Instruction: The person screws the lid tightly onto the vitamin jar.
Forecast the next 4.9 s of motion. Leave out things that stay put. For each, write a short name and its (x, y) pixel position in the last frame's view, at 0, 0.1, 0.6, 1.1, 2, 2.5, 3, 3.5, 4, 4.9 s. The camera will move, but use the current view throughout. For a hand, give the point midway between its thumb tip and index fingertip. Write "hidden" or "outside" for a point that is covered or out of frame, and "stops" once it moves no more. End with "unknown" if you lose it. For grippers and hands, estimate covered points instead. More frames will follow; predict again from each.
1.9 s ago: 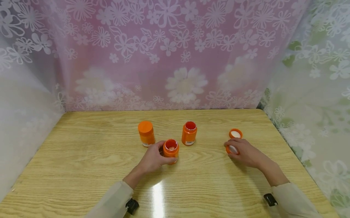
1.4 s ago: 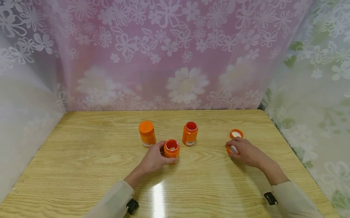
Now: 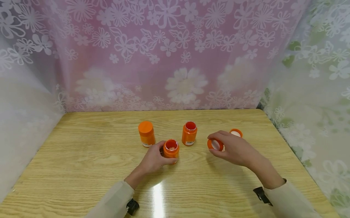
orange screw lid: (215, 145) (211, 144) (192, 140) (185, 138) (174, 134) (172, 138) (172, 141) stops
right hand: (213, 146) (209, 145) (190, 141) (182, 139) (172, 133) (174, 137) (177, 144) (176, 146) (172, 145) (172, 146)

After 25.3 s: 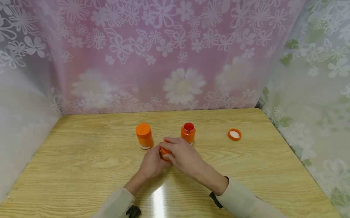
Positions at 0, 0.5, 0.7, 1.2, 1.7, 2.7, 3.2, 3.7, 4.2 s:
left hand: (175, 154) (174, 154) (175, 154) (175, 154) (176, 153) (176, 154) (174, 152) (171, 146) (178, 134)
right hand: (166, 151) (165, 150) (165, 150) (167, 148) (167, 148) (167, 148) (166, 148) (181, 134) (204, 126)

